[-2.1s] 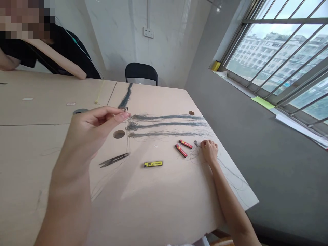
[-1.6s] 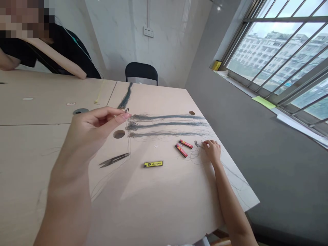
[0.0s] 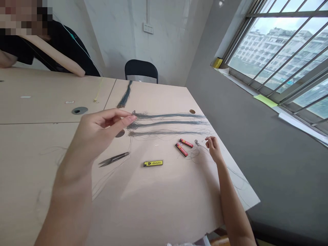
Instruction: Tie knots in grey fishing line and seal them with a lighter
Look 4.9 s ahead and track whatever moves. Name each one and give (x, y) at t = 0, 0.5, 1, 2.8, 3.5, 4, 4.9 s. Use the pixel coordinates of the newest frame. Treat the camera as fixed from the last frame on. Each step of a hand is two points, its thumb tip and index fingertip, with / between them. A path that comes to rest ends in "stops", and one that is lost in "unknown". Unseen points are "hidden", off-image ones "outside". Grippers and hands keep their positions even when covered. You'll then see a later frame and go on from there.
fishing hooks with grey line: (134, 116) (178, 139) (179, 142) (144, 130) (155, 134) (156, 133) (160, 139)
small metal fishing hook: (206, 139) (188, 141) (181, 145) hidden hidden hidden hidden
left hand: (134, 118)/(133, 118) (179, 139)/(178, 144) (180, 141)/(179, 149) (146, 127)/(143, 132) (155, 134)/(155, 139) (157, 131)/(158, 138) (161, 139)/(159, 147)
right hand: (207, 136)/(206, 140) (193, 145)/(191, 147) (185, 147)/(181, 151) (178, 161)/(176, 162) (161, 138)/(159, 139) (164, 134)/(159, 136) (163, 140)/(163, 145)

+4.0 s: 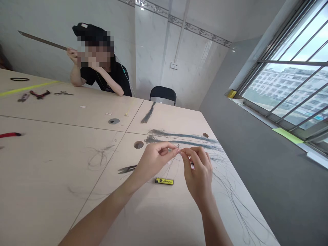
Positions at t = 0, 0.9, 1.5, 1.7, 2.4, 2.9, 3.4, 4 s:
fishing hooks with grey line: (179, 150) (183, 155) (186, 158) (186, 159) (186, 157) (185, 160) stops
left hand: (181, 148)/(179, 155) (184, 156)/(180, 163) (188, 158)/(185, 165) (188, 159)/(187, 163) (186, 158)/(184, 166) (186, 160)/(186, 167) (185, 160)/(185, 168) (184, 160)/(181, 168)
right hand: (185, 152)/(181, 153) (186, 156)/(185, 161) (190, 157)/(189, 163) (190, 156)/(189, 163) (190, 153)/(189, 159) (192, 159)/(187, 150) (186, 163)/(184, 166) (187, 159)/(188, 161)

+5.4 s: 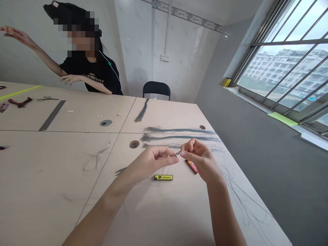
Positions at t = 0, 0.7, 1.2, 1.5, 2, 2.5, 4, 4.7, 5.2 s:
fishing hooks with grey line: (177, 155) (177, 154) (179, 157) (179, 157) (179, 156) (179, 155) (109, 117) (155, 132) (176, 153)
left hand: (179, 160)/(173, 167) (176, 152)/(175, 156) (179, 155)/(175, 159) (180, 157)/(176, 160) (181, 155)/(177, 159) (180, 154)/(177, 156) (107, 120)/(104, 117) (155, 136)/(151, 135) unknown
right hand: (180, 153)/(191, 153) (181, 152)/(191, 154) (181, 156)/(192, 156) (181, 156)/(192, 156) (181, 156)/(192, 156) (181, 154)/(191, 155) (252, 145)/(267, 161) outside (221, 173)/(222, 176)

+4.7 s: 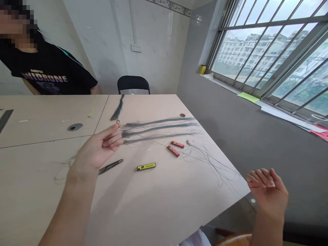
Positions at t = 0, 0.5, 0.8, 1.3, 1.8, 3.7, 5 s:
fishing hooks with grey line: (119, 125) (148, 142) (160, 148) (158, 150) (104, 167) (78, 199) (79, 202)
right hand: (266, 167)/(270, 180) (196, 152)/(198, 154) (182, 146)/(182, 151) (164, 157)/(157, 160) (188, 166)/(199, 175) (191, 143)/(191, 144) (198, 168)/(201, 172)

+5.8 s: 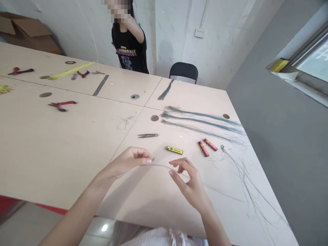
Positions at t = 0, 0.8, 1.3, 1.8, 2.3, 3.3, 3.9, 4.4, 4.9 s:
fishing hooks with grey line: (153, 161) (163, 168) (166, 169) (166, 168) (167, 165) (169, 162) (167, 166) (168, 160) (168, 160)
left hand: (151, 160)/(144, 164) (160, 168)/(154, 170) (167, 168)/(161, 172) (166, 166)/(159, 173) (167, 162)/(160, 169) (170, 161)/(164, 166) (167, 164)/(162, 170) (169, 158)/(164, 165) (169, 159)/(166, 164)
right hand: (173, 170)/(170, 165) (164, 170)/(165, 171) (165, 170)/(166, 172) (168, 166)/(167, 170) (169, 166)/(167, 169) (170, 164)/(169, 166) (169, 167)/(167, 168) (171, 160)/(168, 160) (171, 160)/(168, 160)

